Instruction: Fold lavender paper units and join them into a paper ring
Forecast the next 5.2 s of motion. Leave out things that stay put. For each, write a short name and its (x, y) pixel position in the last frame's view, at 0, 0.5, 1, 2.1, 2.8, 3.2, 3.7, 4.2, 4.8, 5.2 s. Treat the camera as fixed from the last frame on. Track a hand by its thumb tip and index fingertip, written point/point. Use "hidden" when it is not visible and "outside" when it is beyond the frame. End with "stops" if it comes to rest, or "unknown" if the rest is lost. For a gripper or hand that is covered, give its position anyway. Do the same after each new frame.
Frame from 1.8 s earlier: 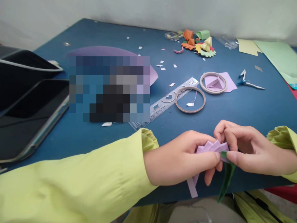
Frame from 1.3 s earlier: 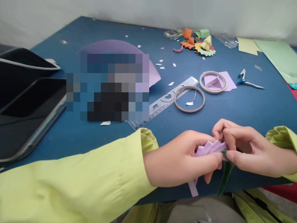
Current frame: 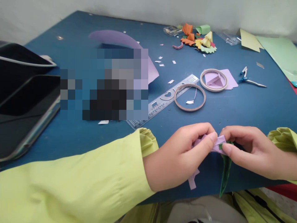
lavender and green paper ring: (216, 149) (217, 150) (218, 153) (219, 158) (218, 160) (220, 147) (218, 143) (215, 126) (213, 138) (213, 135)
left hand: (219, 134)/(210, 153) (217, 138)/(210, 156) (218, 142)/(210, 163) (220, 146)/(212, 168) (219, 147)/(217, 170) (216, 137)/(206, 159) (215, 139)/(215, 151) (209, 141)/(221, 137) (221, 162)/(209, 141) (209, 156)/(214, 152)
right hand: (219, 147)/(225, 157) (221, 146)/(220, 151) (222, 147)/(220, 146) (220, 156)/(219, 159) (221, 159)/(228, 175) (218, 144)/(219, 154) (220, 143)/(228, 159) (234, 131)/(225, 127) (232, 154)/(225, 127) (226, 139)/(226, 129)

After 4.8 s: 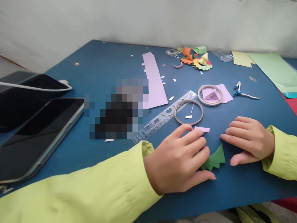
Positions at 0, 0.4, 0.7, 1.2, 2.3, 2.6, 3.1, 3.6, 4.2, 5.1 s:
thin tape roll: (189, 113) (189, 113) (189, 113) (192, 115) (206, 145) (200, 137) (187, 127) (186, 127) (188, 126) (188, 126)
small piece of white tape: hidden hidden hidden hidden (220, 158) (225, 187) (216, 145) (207, 136) (209, 136) (223, 146)
left hand: (219, 176)/(208, 155) (207, 170)/(213, 165) (208, 162)/(208, 161) (189, 123)/(194, 127) (214, 167)/(210, 177) (205, 151)/(199, 170) (208, 139)/(188, 151) (205, 139)/(208, 138) (205, 139)/(208, 144) (202, 138)/(210, 131)
right hand: (229, 168)/(222, 140) (223, 152)/(224, 142) (224, 144)/(223, 142) (224, 141)/(222, 140) (234, 170)/(220, 166) (238, 193)/(229, 205) (232, 153)/(218, 149) (228, 153)/(210, 140) (226, 153)/(208, 140) (229, 147)/(230, 150)

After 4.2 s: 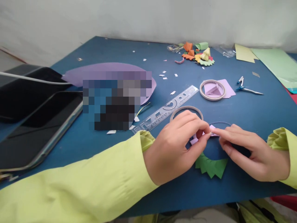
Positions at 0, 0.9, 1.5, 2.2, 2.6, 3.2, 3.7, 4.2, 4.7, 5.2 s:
lavender and green paper ring: (210, 156) (210, 156) (207, 132) (207, 130) (208, 131) (208, 127) (221, 140) (178, 86) (173, 82) (173, 82)
thicker white tape roll: (213, 90) (213, 90) (213, 90) (213, 90) (213, 90) (213, 90) (213, 90) (213, 90) (213, 84) (211, 82)
small piece of white tape: (211, 129) (225, 139) (223, 147) (217, 147) (214, 145) (221, 145) (234, 152) (186, 90) hidden hidden
left hand: (206, 131)/(210, 137) (203, 130)/(212, 123) (209, 166)/(215, 173) (209, 164)/(216, 171) (209, 168)/(212, 172) (214, 163)/(221, 160) (214, 164)/(237, 164) (184, 92)/(184, 89) (212, 99)/(210, 92) (211, 96)/(209, 90)
right hand: (228, 147)/(209, 132) (231, 140)/(232, 143) (226, 143)/(231, 151) (222, 144)/(227, 152) (219, 143)/(232, 147) (224, 136)/(240, 142) (235, 127)/(239, 133) (229, 98)/(230, 95) (228, 97)/(224, 95) (231, 94)/(226, 99)

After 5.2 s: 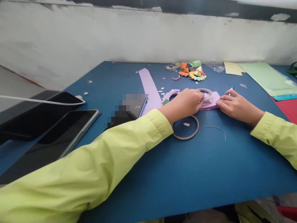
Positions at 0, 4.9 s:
stack of lavender paper squares: (212, 101) (214, 117)
left hand: (204, 107)/(202, 101) (203, 171)/(205, 161)
right hand: (221, 104)/(218, 108) (216, 165)/(209, 154)

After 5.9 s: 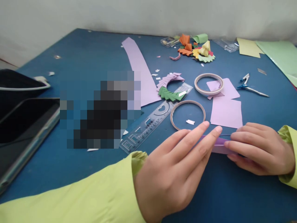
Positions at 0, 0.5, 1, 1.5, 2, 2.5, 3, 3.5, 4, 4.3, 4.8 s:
creased lavender paper square: (219, 145) (230, 169) (219, 173) (213, 158) (214, 155) stops
left hand: (205, 156)/(215, 147) (200, 170)/(214, 165) (211, 174)/(215, 171) (220, 206)/(219, 178) (214, 186)/(218, 165) (215, 193)/(215, 172) (213, 191)/(216, 170) (213, 188)/(214, 169) (219, 196)/(219, 170) (218, 191)/(216, 170) (211, 195)/(206, 185)
right hand: (231, 153)/(225, 147) (233, 171)/(229, 172) (243, 196)/(228, 185) (230, 167)/(224, 161) (228, 167)/(218, 157) (227, 165)/(217, 151) (227, 165)/(217, 150) (227, 166)/(218, 152) (228, 165)/(217, 151) (228, 164)/(218, 151) (229, 162)/(217, 151)

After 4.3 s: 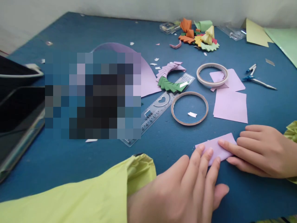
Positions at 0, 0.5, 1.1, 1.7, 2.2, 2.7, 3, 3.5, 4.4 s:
creased lavender paper square: (216, 149) (216, 149) (218, 148) (219, 149) (218, 148) (225, 152) (224, 151) (224, 151) (224, 140)
left hand: (220, 185)/(218, 164) (213, 189)/(207, 178) (213, 187)/(210, 178) (229, 179)/(211, 145) (207, 163)/(207, 168) (217, 182)/(224, 173) (220, 184)/(221, 181) (223, 178)/(222, 154) (216, 139)/(220, 146)
right hand: (231, 158)/(221, 144) (232, 156)/(220, 145) (235, 178)/(219, 164) (238, 154)/(234, 139) (239, 157)/(228, 149) (243, 139)/(229, 137) (233, 134)/(224, 121) (248, 150)/(227, 138) (233, 137)/(231, 132)

